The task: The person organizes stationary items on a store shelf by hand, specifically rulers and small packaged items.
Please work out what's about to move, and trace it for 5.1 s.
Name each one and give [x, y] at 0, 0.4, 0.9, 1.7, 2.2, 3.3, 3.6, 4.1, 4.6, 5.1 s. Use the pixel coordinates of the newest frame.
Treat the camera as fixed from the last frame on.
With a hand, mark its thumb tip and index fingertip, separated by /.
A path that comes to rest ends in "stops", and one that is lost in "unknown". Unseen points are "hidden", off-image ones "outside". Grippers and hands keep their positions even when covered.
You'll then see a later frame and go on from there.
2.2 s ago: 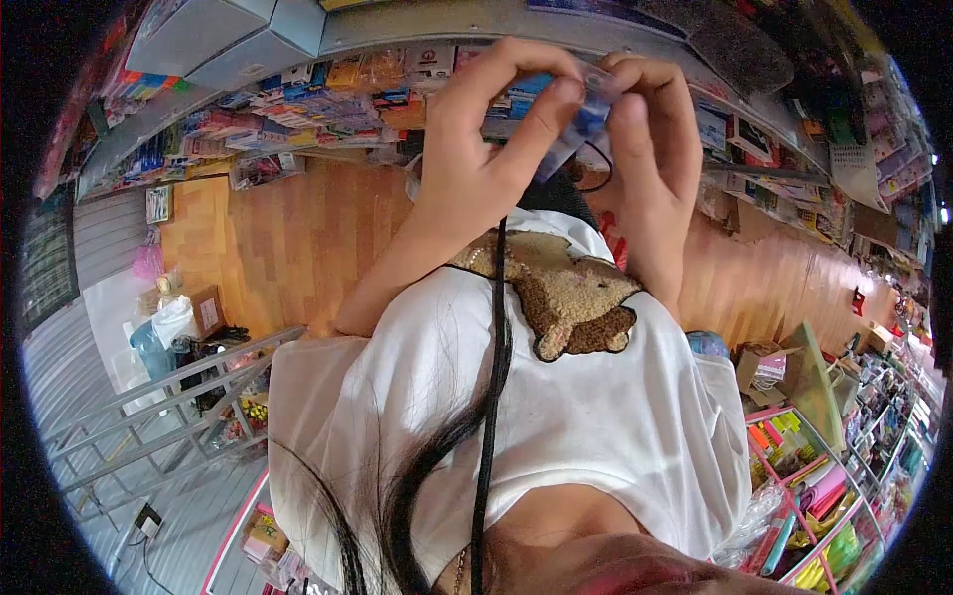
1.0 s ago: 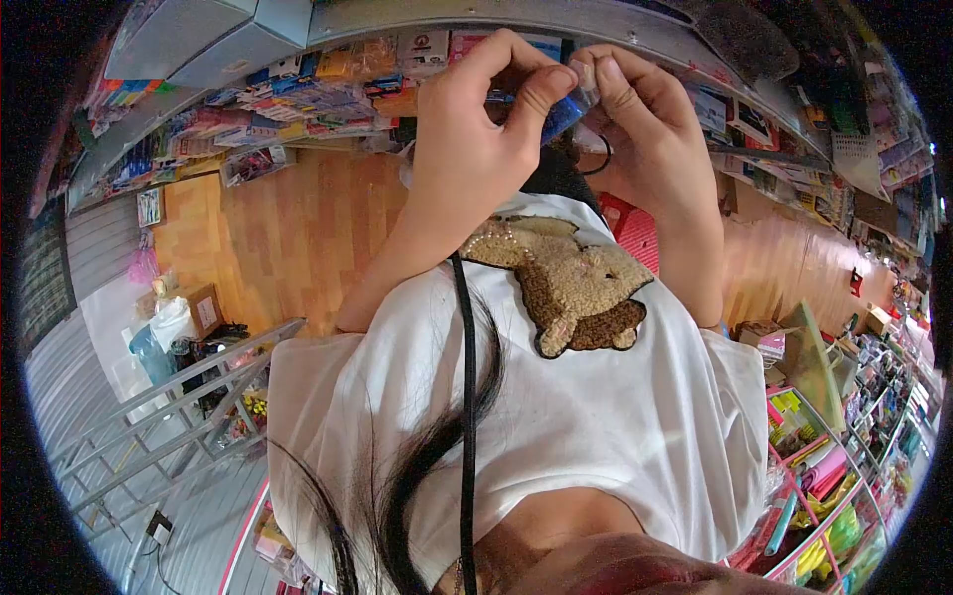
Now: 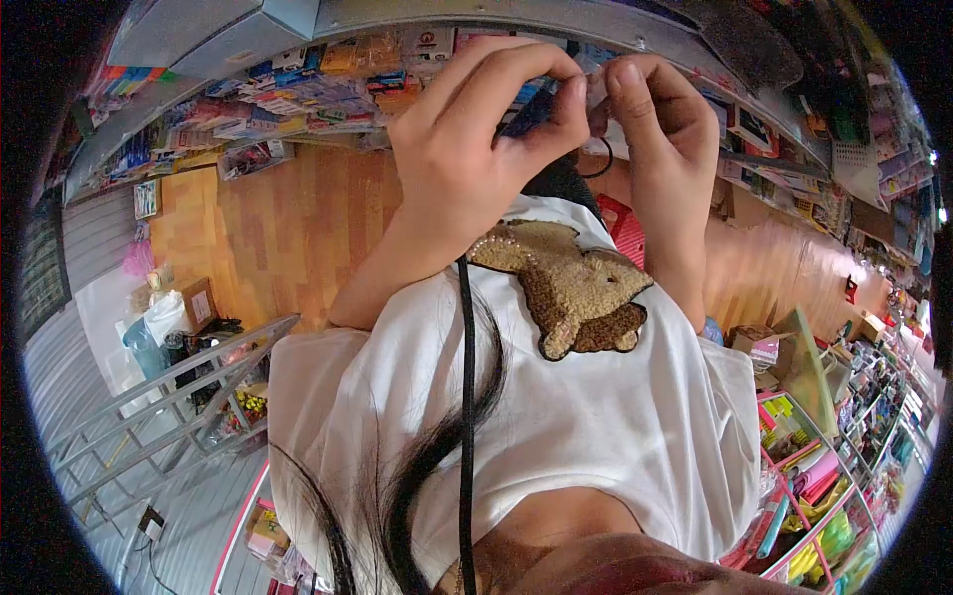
blue-purple ruler in clear sleeve: [536, 113] [550, 101] [510, 165] [466, 43] outside hidden hidden hidden hidden hidden
left hand: [566, 83]/[566, 65] [567, 85]/[565, 61] [567, 95]/[579, 77] [461, 165]/[427, 194] [255, 24]/[244, 33] unknown
right hand: [615, 66]/[593, 84] [614, 63]/[604, 85] [602, 51]/[609, 68] outside unknown

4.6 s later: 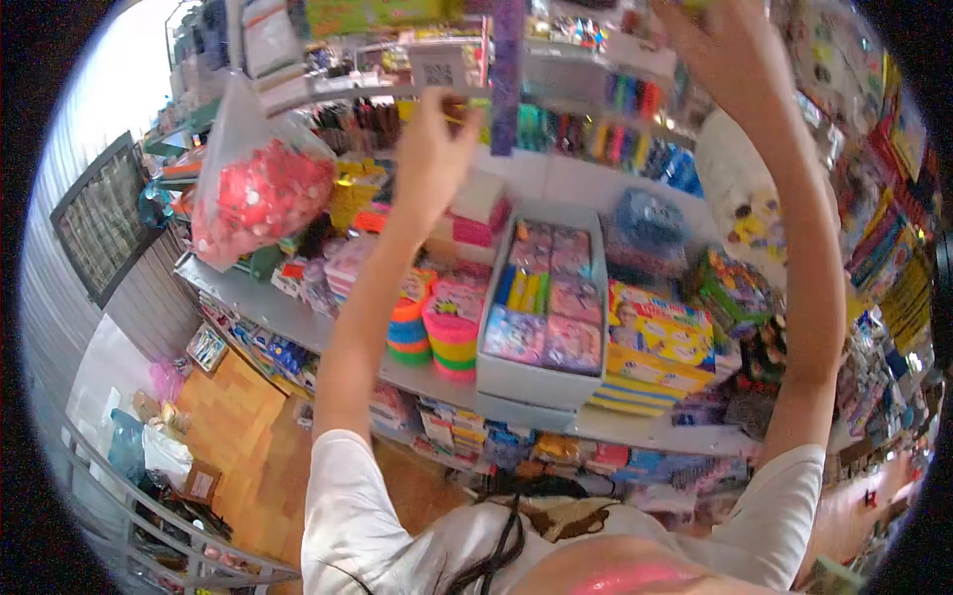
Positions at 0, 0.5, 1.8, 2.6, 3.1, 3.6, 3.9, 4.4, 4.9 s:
blue-purple ruler in clear sleeve: hidden hidden [729, 466] [722, 502] [714, 509] [716, 506] [709, 504] [712, 489] [712, 494]
left hand: [478, 111]/[455, 99] [726, 452]/[730, 436] [677, 477]/[681, 459] [724, 508]/[715, 493] [719, 511]/[704, 499] [706, 503]/[722, 494] [703, 503]/[718, 495] [708, 482]/[727, 465] [708, 484]/[724, 465]
right hand: outside [785, 405]/[784, 401] [786, 450]/[772, 447] [737, 491]/[725, 510] [730, 494]/[721, 511] [721, 493]/[708, 497] [713, 490]/[702, 495] [715, 481]/[713, 471] [719, 472]/[717, 472]

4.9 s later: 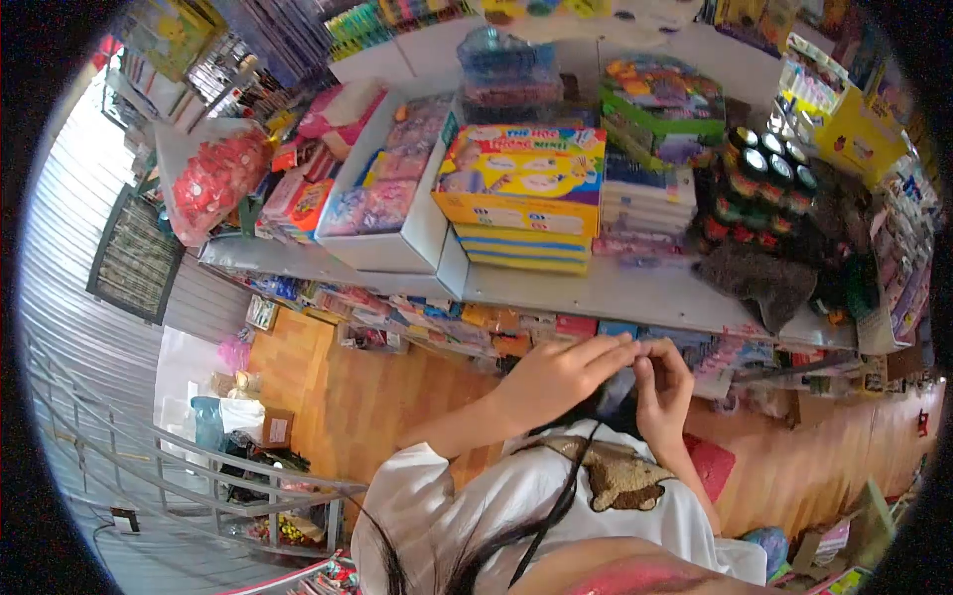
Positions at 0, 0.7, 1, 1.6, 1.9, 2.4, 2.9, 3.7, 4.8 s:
blue-purple ruler in clear sleeve: [618, 390] [628, 389] [625, 384] [619, 412] [613, 421] [619, 414] [626, 417] [610, 409] [614, 392]
left hand: [604, 373]/[628, 346] [624, 364]/[623, 351] [620, 365]/[620, 360] [606, 397]/[613, 385] [610, 394]/[600, 380] [604, 397]/[608, 382] [587, 372]/[584, 364] [613, 376]/[611, 362] [601, 370]/[609, 354]
right hand: [638, 357]/[636, 356] [637, 361]/[649, 357] [629, 368]/[641, 364] [628, 390]/[632, 383] [619, 390]/[623, 386] [628, 390]/[644, 381] [633, 389]/[653, 380] [604, 388]/[616, 372] [615, 375]/[612, 367]

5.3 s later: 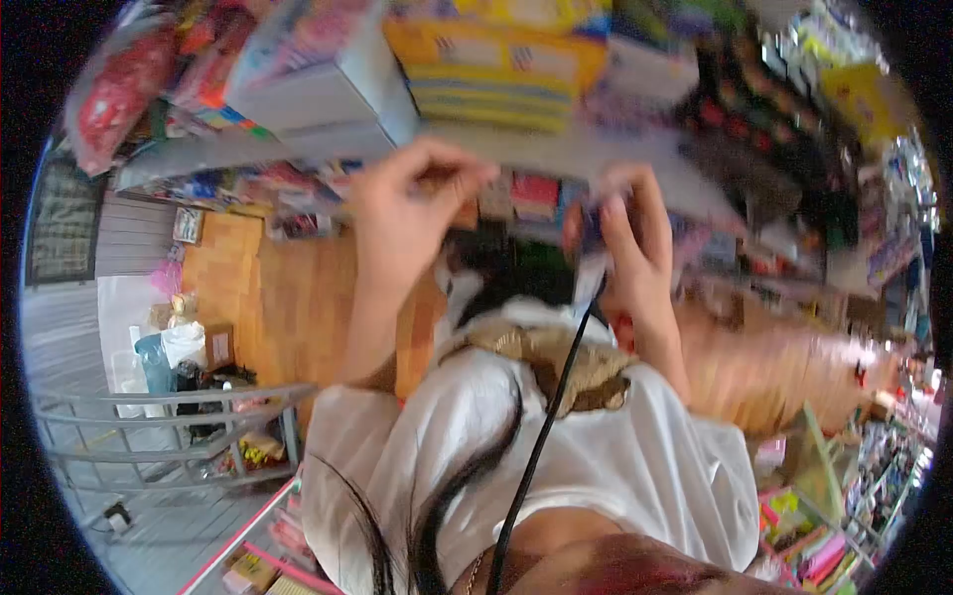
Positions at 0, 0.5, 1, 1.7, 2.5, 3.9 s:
blue-purple ruler in clear sleeve: [593, 245] [238, 14] hidden hidden hidden hidden
left hand: [483, 174]/[474, 163] [320, 111]/[317, 86] unknown

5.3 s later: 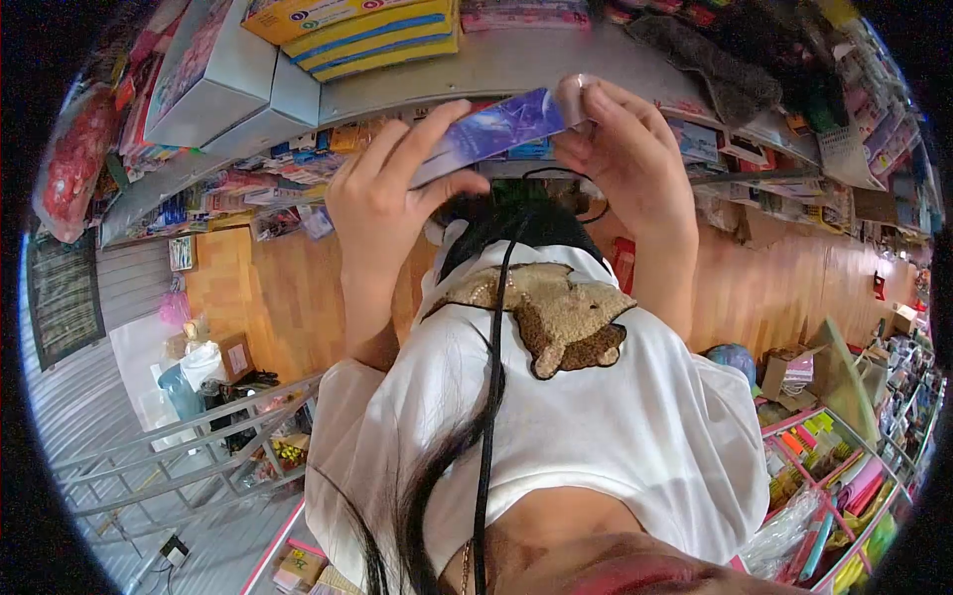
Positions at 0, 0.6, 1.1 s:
blue-purple ruler in clear sleeve: [484, 134] [466, 178] [457, 189]
left hand: [472, 162]/[459, 108] [509, 132]/[489, 130] [508, 149]/[495, 131]
right hand: [602, 91]/[562, 104] [547, 149]/[514, 147] [543, 155]/[515, 162]

